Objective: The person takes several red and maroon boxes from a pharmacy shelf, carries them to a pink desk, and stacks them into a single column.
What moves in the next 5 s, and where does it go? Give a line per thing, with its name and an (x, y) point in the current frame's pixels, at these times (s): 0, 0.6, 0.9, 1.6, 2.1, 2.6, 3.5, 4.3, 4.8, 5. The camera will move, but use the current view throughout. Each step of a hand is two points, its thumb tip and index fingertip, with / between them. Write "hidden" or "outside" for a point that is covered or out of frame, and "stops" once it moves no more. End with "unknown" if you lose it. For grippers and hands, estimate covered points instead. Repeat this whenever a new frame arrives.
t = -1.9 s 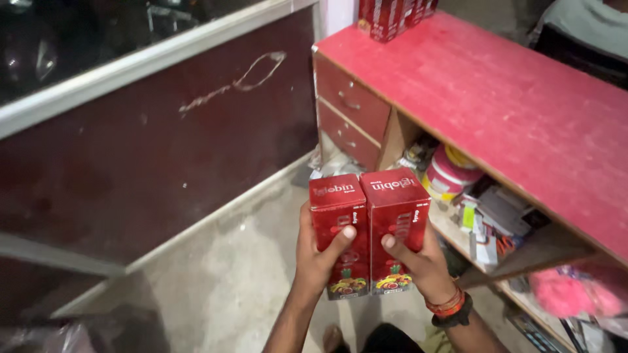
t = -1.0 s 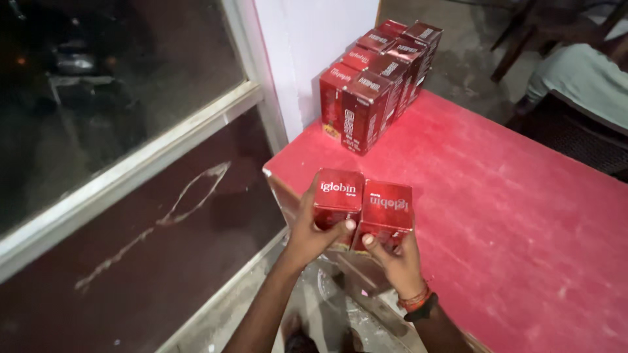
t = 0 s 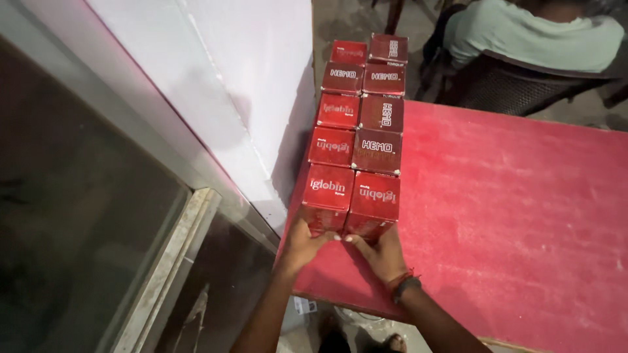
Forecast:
red Iglobin syrup box: (326, 198) (356, 230) (356, 230) hidden hidden hidden hidden hidden hidden hidden
red Iglobin syrup box: (374, 206) (397, 239) (397, 239) hidden hidden hidden hidden hidden hidden hidden
left hand: (339, 234)/(328, 204) (333, 244)/(316, 221) (321, 253)/(312, 244) outside outside outside unknown
right hand: (349, 237)/(355, 223) (380, 264)/(398, 229) (452, 303)/(444, 282) outside outside unknown

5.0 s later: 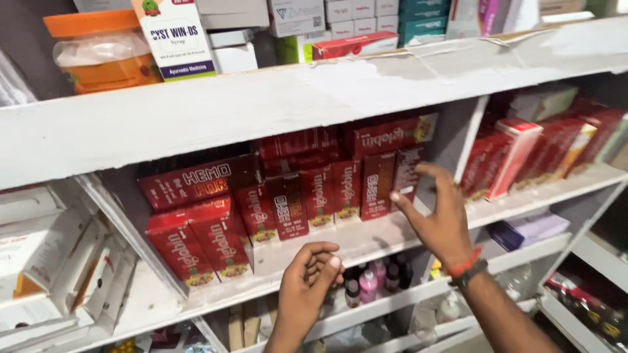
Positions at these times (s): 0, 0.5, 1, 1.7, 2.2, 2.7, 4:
red Iglobin syrup box: (392, 133) (382, 150) (362, 206) (234, 332) (246, 338) outside hidden
maroon Hemo Forte box: (199, 180) (199, 180) (199, 180) (214, 187) (239, 192) (330, 310) hidden
left hand: (336, 263)/(337, 250) (329, 242)/(325, 230) (357, 211)/(343, 203) (203, 331)/(194, 316) (216, 334)/(207, 322) outside/(281, 345) unknown
right hand: (397, 198)/(421, 170) (412, 143)/(433, 137) (410, 197)/(401, 193) (227, 200)/(257, 174) (250, 200)/(275, 169) (372, 319)/(362, 286) unknown

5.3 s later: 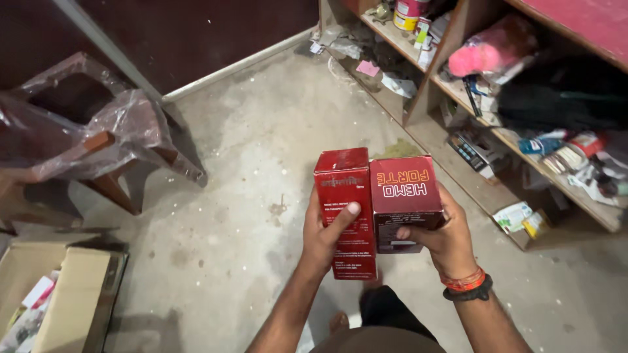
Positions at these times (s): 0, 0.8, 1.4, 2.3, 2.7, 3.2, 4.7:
red Iglobin syrup box: (345, 213) (274, 35) outside outside outside outside hidden
maroon Hemo Forte box: (406, 201) (315, 31) outside outside outside outside hidden
left hand: (354, 203)/(342, 173) (275, 20)/(274, 16) outside outside outside outside (442, 16)/(441, 25)
right hand: (392, 235)/(407, 179) (309, 40)/(320, 21) outside outside outside outside (429, 45)/(425, 48)

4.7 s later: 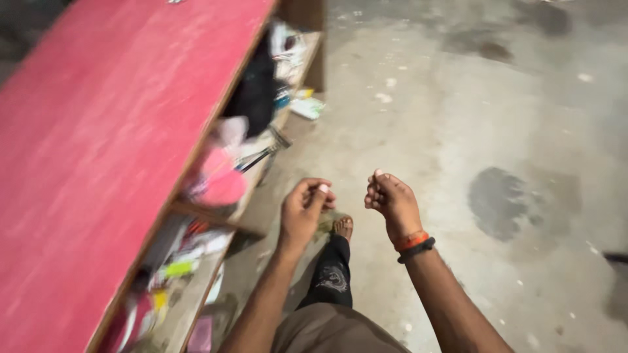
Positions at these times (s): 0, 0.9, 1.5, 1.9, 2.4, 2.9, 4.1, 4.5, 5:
left hand: (324, 187)/(329, 186) (489, 43)/(490, 48) outside outside outside outside outside outside outside
right hand: (382, 174)/(372, 182) (553, 72)/(542, 79) outside outside outside outside outside outside outside

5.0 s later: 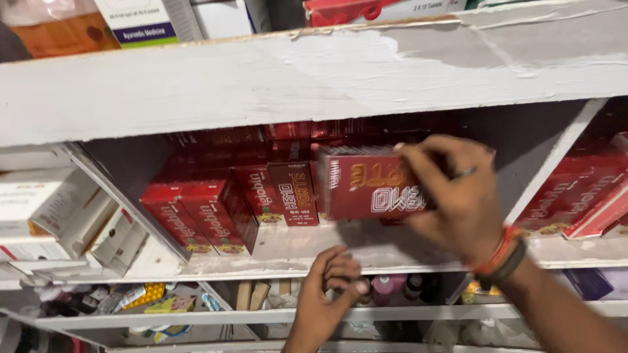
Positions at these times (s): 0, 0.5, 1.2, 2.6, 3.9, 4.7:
maroon Hemo Forte box: (378, 183) (214, 312) outside hidden hidden hidden
red Iglobin syrup box: (223, 214) (223, 214) (269, 246) hidden hidden hidden
left hand: (363, 288)/(345, 249) (279, 345)/(254, 306) outside unknown
right hand: (401, 205)/(406, 150) (231, 315)/(232, 270) (242, 279)/(271, 214) unknown

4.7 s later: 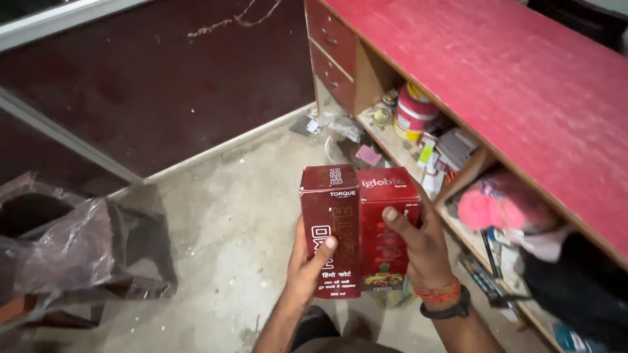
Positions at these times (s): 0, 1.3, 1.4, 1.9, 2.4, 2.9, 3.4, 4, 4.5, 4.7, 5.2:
maroon Hemo Forte box: (332, 230) (360, 9) (365, 24) (383, 30) outside outside outside outside outside outside hidden
red Iglobin syrup box: (386, 227) outside outside outside outside outside outside outside outside outside hidden
left hand: (332, 237)/(319, 203) (368, 100)/(358, 75) (370, 105)/(361, 86) (375, 116)/(370, 91) (379, 85)/(381, 65) (380, 86)/(384, 66) (385, 79)/(382, 66) (389, 77)/(386, 65) (391, 73)/(393, 62) (393, 74)/(394, 66) (418, 114)/(426, 109)
right hand: (390, 211)/(394, 177) (385, 75)/(411, 51) (384, 84)/(411, 59) (390, 114)/(396, 107) (419, 40)/(449, 27) (424, 71)/(432, 68) (405, 57)/(424, 48) (407, 45)/(438, 34) (389, 84)/(405, 72) (392, 90)/(403, 86) (414, 121)/(417, 120)

